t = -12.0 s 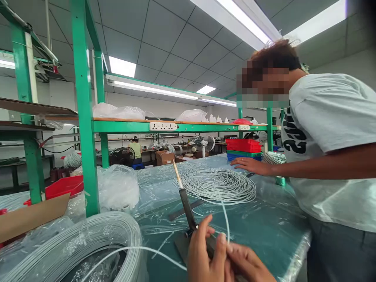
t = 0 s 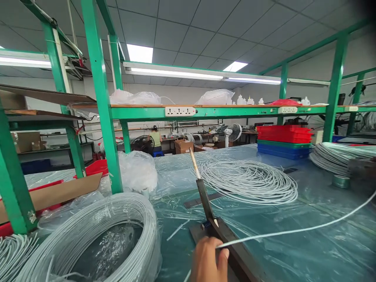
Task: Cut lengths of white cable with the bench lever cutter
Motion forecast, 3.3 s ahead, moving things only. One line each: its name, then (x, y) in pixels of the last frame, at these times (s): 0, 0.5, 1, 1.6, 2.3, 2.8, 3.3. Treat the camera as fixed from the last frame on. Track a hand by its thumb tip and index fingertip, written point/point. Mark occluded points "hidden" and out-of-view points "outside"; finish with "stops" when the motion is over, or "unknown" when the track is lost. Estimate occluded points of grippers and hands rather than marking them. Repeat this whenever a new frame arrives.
cutter lever with wooden handle: (196, 168) (196, 168) (201, 162) (266, 199) (287, 226) (292, 240) (305, 267)
white cable: (288, 232) (278, 236) (268, 239) (274, 240) (267, 242) (265, 238) (280, 230)

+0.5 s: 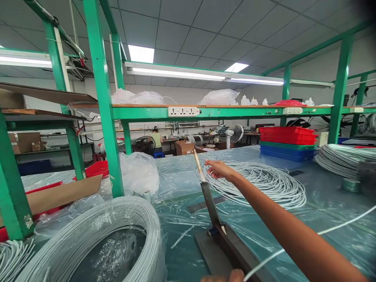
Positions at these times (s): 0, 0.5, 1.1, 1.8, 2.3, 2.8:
cutter lever with wooden handle: (200, 171) (206, 165) (285, 209) (312, 240) (320, 258) outside
white cable: (298, 250) (287, 253) (293, 254) (286, 257) (283, 252) (299, 243)
right hand: (205, 160)/(204, 167) (209, 152)/(202, 167) (269, 204)/(255, 205) (289, 230)/(266, 220) (299, 243)/(278, 232) (321, 273)/outside

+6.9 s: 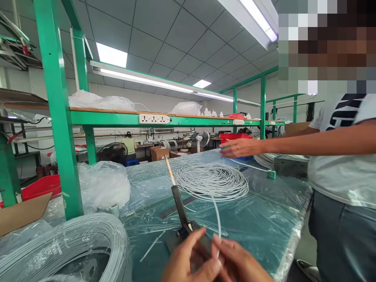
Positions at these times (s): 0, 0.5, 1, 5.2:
white cable: (219, 229) (232, 228) (230, 221) hidden
left hand: (212, 252)/(202, 228) (172, 244)/(179, 243) (174, 244)/(179, 244) unknown

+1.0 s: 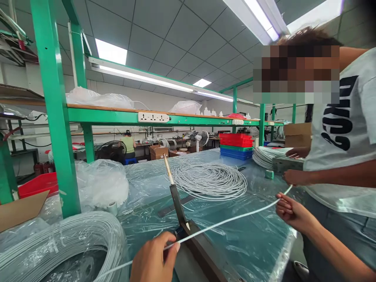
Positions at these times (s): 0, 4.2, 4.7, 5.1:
cutter lever with wooden handle: (170, 174) (170, 174) (172, 169) (224, 200)
white cable: (228, 221) hidden (228, 233) (222, 233)
right hand: (276, 195)/(281, 197) (174, 163)/(172, 172) (173, 159)/(169, 171) (212, 193)/(210, 201)

